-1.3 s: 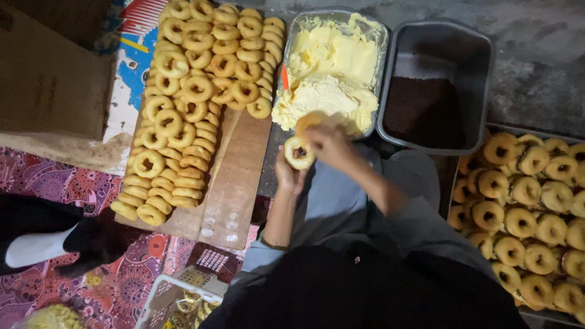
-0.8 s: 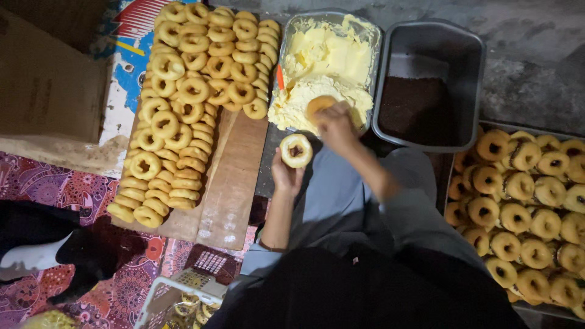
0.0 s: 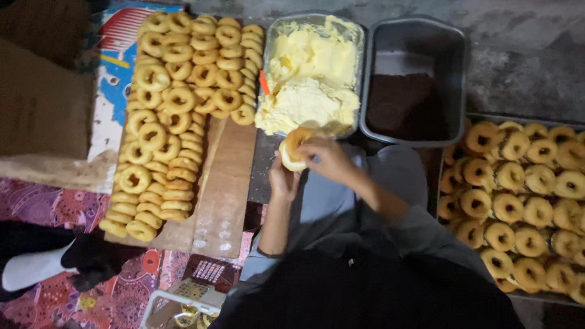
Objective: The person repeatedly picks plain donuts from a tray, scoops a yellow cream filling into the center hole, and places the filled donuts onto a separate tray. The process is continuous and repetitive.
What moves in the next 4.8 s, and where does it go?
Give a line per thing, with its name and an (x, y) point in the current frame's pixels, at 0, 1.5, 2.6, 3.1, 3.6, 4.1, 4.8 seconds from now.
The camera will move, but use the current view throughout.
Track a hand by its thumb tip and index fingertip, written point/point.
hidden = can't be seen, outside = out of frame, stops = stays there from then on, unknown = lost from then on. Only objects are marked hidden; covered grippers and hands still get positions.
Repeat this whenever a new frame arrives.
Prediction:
ring donut with cream: (292, 158) (409, 127) hidden hidden hidden hidden hidden
golden ring donut: (299, 143) (462, 115) outside outside stops
golden ring donut: (174, 216) (174, 216) (174, 216) (174, 216) (183, 223) (302, 185) (283, 174)
golden ring donut: (176, 206) (176, 206) (176, 206) (176, 206) (187, 215) (305, 199) (295, 155)
left hand: (275, 152)/(290, 143) (400, 119)/(411, 116) (234, 194)/(226, 190) (208, 180)/(181, 196) (178, 213)/(162, 226) (298, 195)/(292, 179) (268, 166)/(281, 159)
right hand: (305, 155)/(302, 147) (439, 122)/(451, 111) outside outside (519, 169)/(534, 165) (315, 177)/(309, 168) (302, 167)/(295, 157)

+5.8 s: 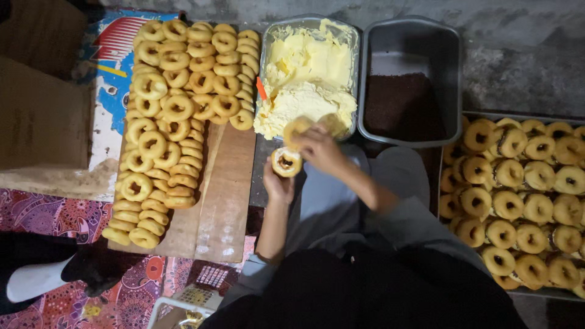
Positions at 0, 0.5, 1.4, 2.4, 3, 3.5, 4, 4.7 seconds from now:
golden ring donut: (286, 162) (287, 159) (381, 125) (419, 122) outside hidden hidden hidden
golden ring donut: (299, 133) (313, 119) (423, 122) (431, 112) outside outside stops
left hand: (268, 159)/(281, 149) (267, 159)/(282, 148) (378, 126)/(378, 120) (408, 119)/(415, 117) (392, 136)/(388, 120) (249, 187)/(238, 184) (220, 163)/(189, 180) (313, 157)/(290, 154)
right hand: (299, 151)/(293, 146) (311, 140)/(304, 132) (432, 124)/(432, 117) (447, 120)/(447, 112) outside outside outside outside

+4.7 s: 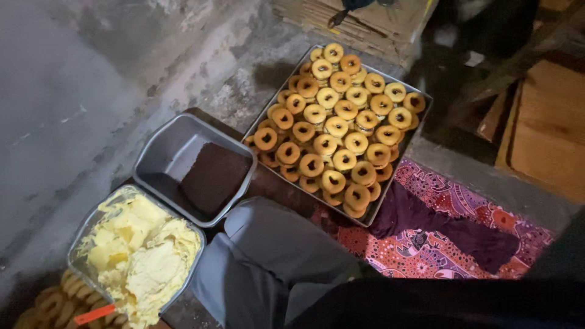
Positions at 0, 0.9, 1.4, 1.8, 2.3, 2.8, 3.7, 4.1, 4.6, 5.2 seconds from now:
golden ring donut: hidden outside (195, 277) (176, 325) outside outside (202, 269) (200, 201) (194, 205) (195, 204)
golden ring donut: hidden hidden (233, 244) (211, 288) (174, 274) (182, 296) (207, 226) (228, 173) (224, 180) (237, 173)
left hand: (199, 291)/(183, 312) (202, 320)/outside (200, 279)/(185, 277) outside/(167, 320) outside/(163, 328) outside/(162, 321) (194, 277)/(198, 263) (210, 206)/(198, 201) (191, 214)/(194, 204) (196, 208)/(200, 209)
right hand: (438, 138)/(449, 132) (324, 149)/(331, 126) (217, 250)/(207, 245) (196, 314)/(172, 297) (148, 312)/(141, 314) (163, 325)/(152, 328) (197, 242)/(191, 240) (222, 167)/(218, 168) (224, 174)/(216, 172) (240, 168)/(234, 163)

